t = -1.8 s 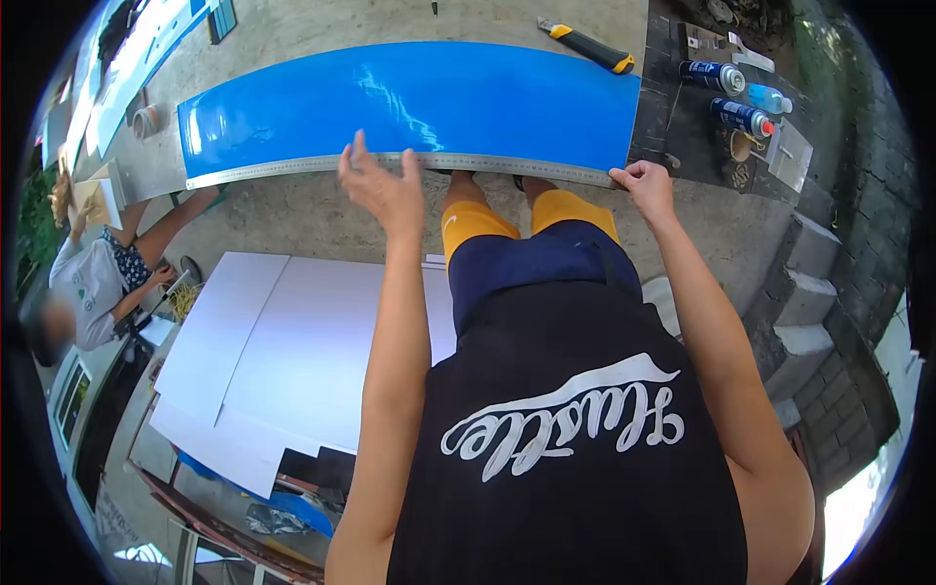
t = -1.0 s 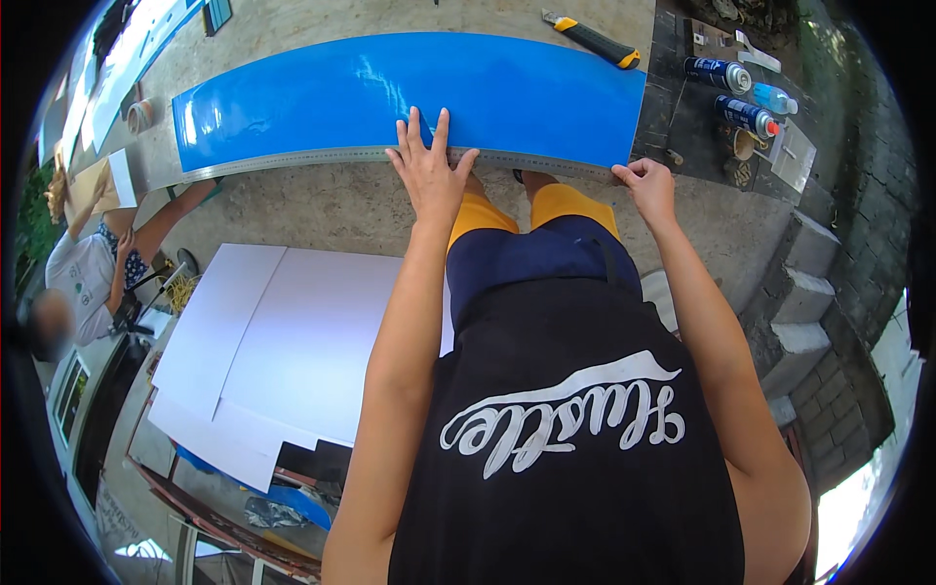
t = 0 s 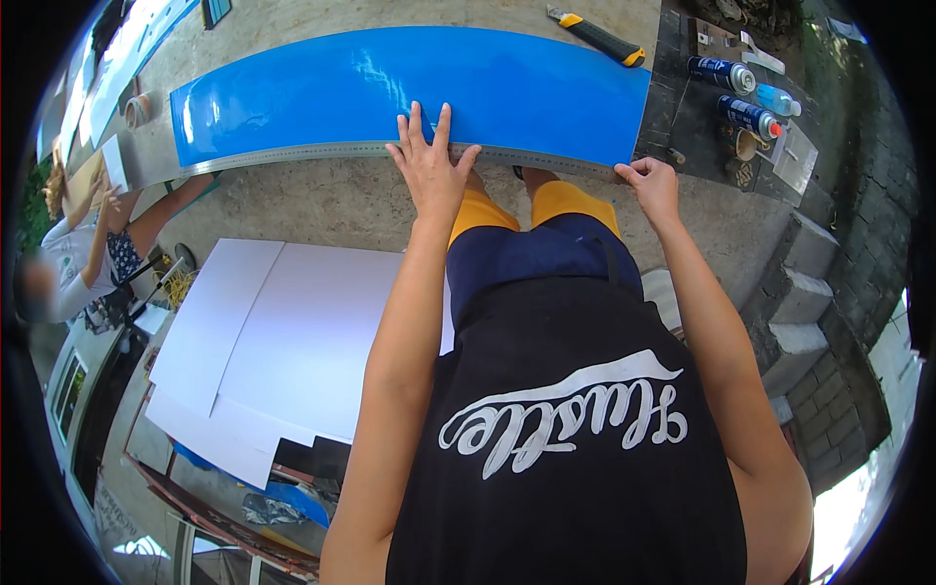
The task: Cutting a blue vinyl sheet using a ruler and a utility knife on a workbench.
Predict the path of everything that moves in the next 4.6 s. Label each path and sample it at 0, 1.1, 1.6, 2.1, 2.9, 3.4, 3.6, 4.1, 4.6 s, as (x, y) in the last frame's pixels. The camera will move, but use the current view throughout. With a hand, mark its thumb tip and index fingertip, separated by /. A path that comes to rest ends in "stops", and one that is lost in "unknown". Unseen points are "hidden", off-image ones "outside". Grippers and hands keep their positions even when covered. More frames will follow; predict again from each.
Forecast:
long steel ruler: (398, 149) (409, 144) (404, 142) (390, 134) (367, 129) stops
right hand: (616, 165)/(626, 173) (593, 160)/(615, 165) (600, 159)/(620, 165) (648, 163)/(666, 172) (666, 166)/(678, 172) stops

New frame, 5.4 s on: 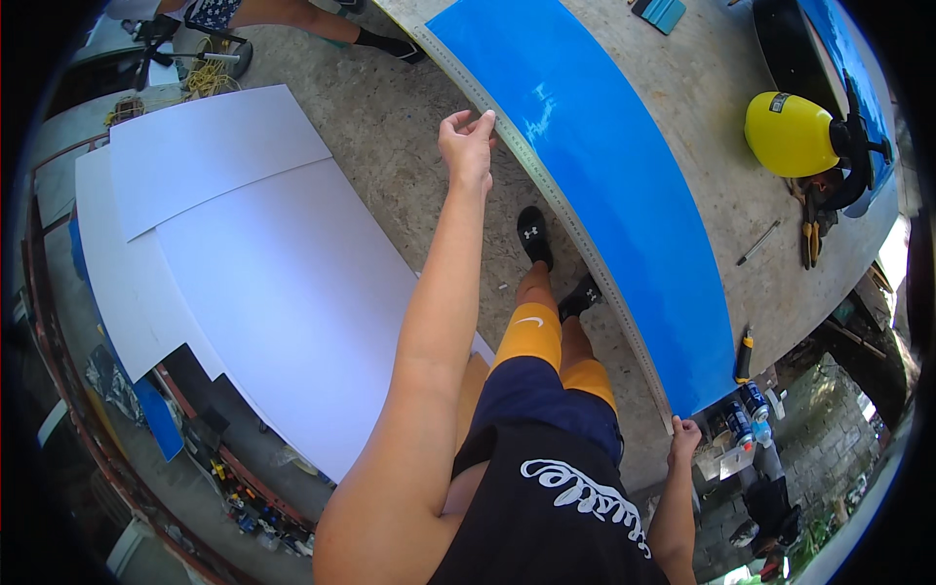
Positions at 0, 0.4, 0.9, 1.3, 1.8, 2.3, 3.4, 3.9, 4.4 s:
long steel ruler: (563, 209) (563, 209) (562, 209) (561, 210) (559, 211) (561, 218) (557, 200) (552, 189) (554, 187)
yellow and black utility knife: (744, 355) (744, 355) (744, 355) (744, 355) (744, 355) (744, 355) (743, 350) (751, 332) (524, 105)
left hand: (491, 117)/(470, 113) (496, 113)/(474, 107) (495, 115)/(454, 73) (495, 121)/(443, 61) (493, 118)/(443, 60) (487, 113)/(442, 55) (495, 116)/(447, 59) (505, 122)/(457, 66) (511, 124)/(463, 67)
right hand: (672, 416)/(676, 423) (672, 415)/(676, 422) (672, 414)/(675, 422) (671, 414)/(674, 423) (670, 414)/(673, 422) (667, 414)/(670, 422) (736, 351)/(749, 340) (744, 334)/(757, 321) (536, 130)/(538, 111)

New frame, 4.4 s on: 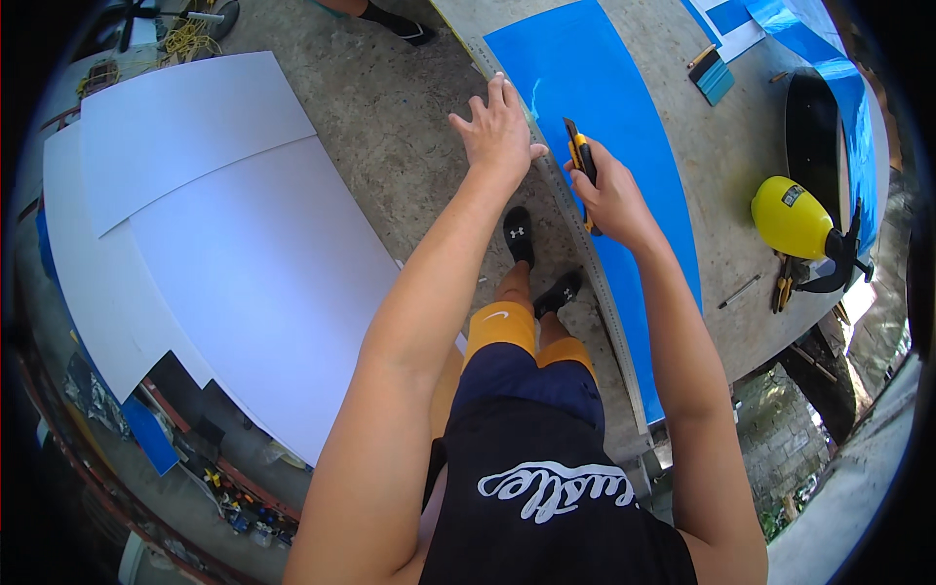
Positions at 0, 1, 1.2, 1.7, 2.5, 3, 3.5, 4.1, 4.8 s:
long steel ruler: (575, 222) (570, 216) (569, 213) (571, 214) (573, 216) (575, 218) (573, 225) (571, 218) (546, 205)
yellow and black utility knife: (584, 164) (524, 86) (522, 88) (521, 87) (520, 86) (529, 99) (547, 134) (563, 164) (547, 172)
left hand: (540, 151)/(502, 84) (527, 149)/(501, 83) (529, 149)/(504, 84) (529, 149)/(504, 84) (517, 134)/(505, 83) (520, 137)/(506, 82) (537, 149)/(502, 80) (535, 144)/(499, 77) (520, 138)/(479, 82)
right hand: (575, 174)/(575, 150) (542, 118)/(534, 72) (538, 125)/(532, 71) (539, 116)/(529, 71) (537, 114)/(530, 71) (540, 134)/(538, 85) (565, 166)/(558, 119) (579, 200)/(574, 151) (559, 214)/(557, 164)

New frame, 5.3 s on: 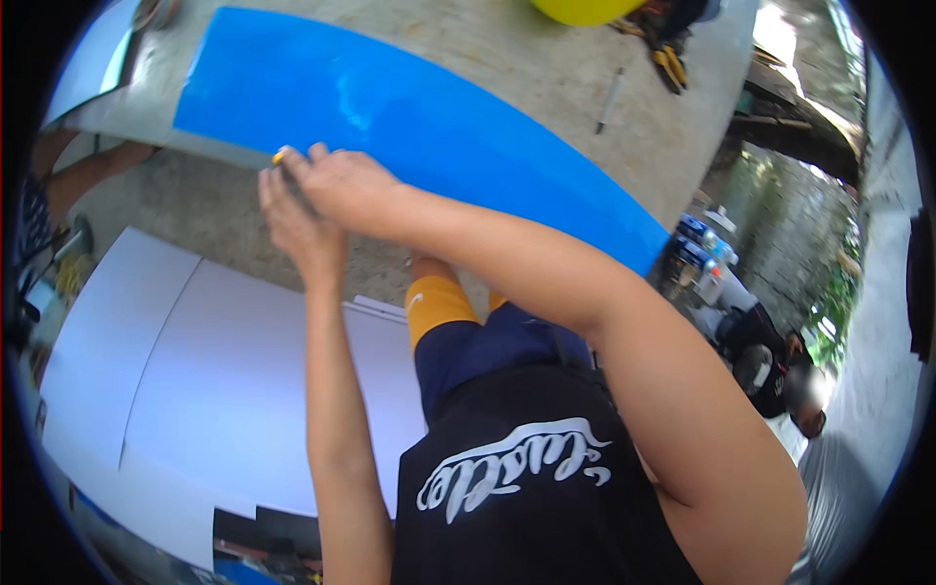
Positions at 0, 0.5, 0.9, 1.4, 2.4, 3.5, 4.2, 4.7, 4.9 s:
long steel ruler: (358, 190) (414, 208) (417, 207) (404, 186) (413, 186) (426, 195) (441, 209) stops
yellow and black utility knife: (290, 173) (311, 152) (331, 150) (402, 170) (425, 172) (474, 199) (542, 239) (537, 242) (560, 255)
left hand: (328, 187)/(277, 165) (373, 192)/(296, 160) (375, 188)/(294, 158) (379, 183)/(293, 152) (441, 205)/(367, 180) (504, 234)/(441, 211) (506, 242)/(453, 226) (536, 255)/(488, 232) (534, 255)/(484, 233)
right hand: (319, 192)/(292, 152) (339, 173)/(294, 141) (360, 175)/(321, 144) (437, 203)/(396, 170) (461, 211)/(426, 177) (517, 241)/(488, 207) (579, 273)/(555, 245) (576, 273)/(554, 246) (595, 283)/(574, 258)

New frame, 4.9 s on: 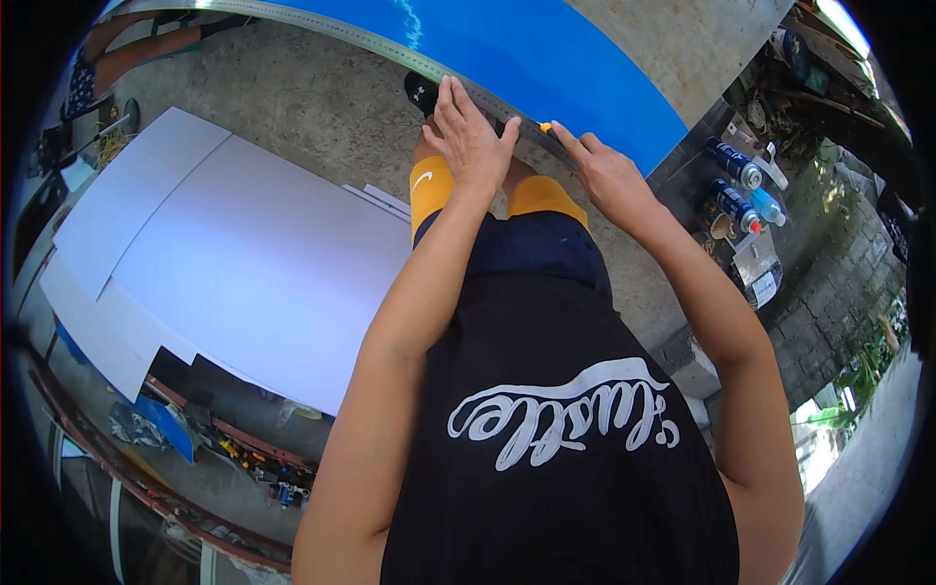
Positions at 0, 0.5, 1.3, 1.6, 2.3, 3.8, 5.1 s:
yellow and black utility knife: (554, 136) (588, 163) (624, 196) (627, 199) (638, 208) (681, 80) (681, 80)
left hand: (516, 121)/(451, 79) (532, 135)/(464, 82) (532, 139)/(460, 86) unknown
right hand: (586, 167)/(558, 125) (611, 195)/(587, 154) (638, 227)/(621, 184) (641, 230)/(622, 188) (649, 238)/(634, 197) (618, 186)/(619, 185) (635, 225)/(630, 222)

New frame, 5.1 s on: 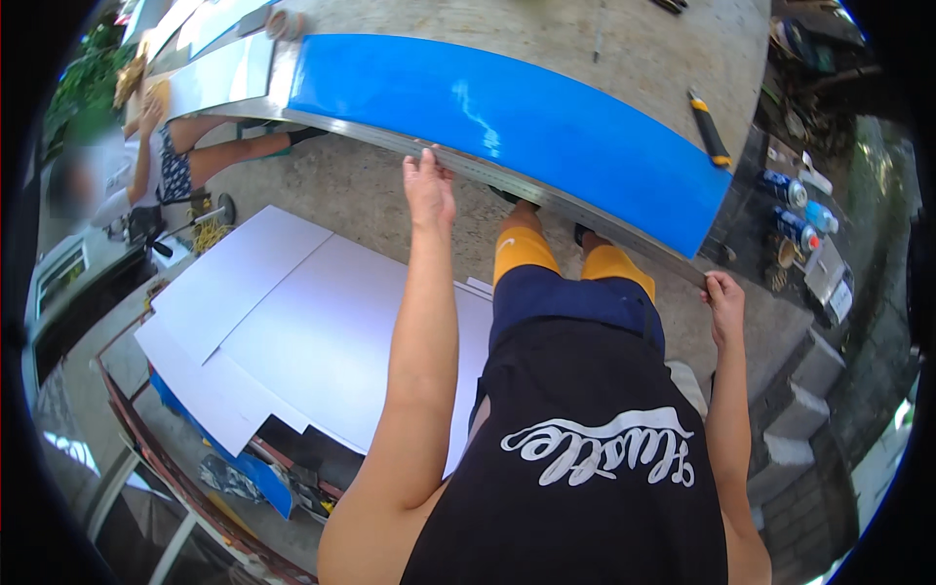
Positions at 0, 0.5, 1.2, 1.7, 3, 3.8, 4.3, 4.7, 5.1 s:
long steel ruler: (490, 173) (479, 151) (493, 170) (500, 178) (499, 180) (486, 177) (467, 154) (466, 146) (458, 144)
left hand: (425, 150)/(422, 145) (443, 139)/(439, 139) (433, 144)/(426, 153) (422, 146)/(416, 155) (417, 146)/(410, 155) (421, 147)/(415, 156) (447, 148)/(448, 160) (460, 151)/(460, 163) (466, 154)/(466, 167)
right hand: (707, 275)/(702, 274) (702, 257)/(703, 254) (695, 259)/(697, 257) (690, 259)/(694, 257) (687, 259)/(691, 257) (691, 259)/(694, 256) (716, 269)/(719, 267) (735, 274)/(739, 273) (739, 282)/(744, 278)

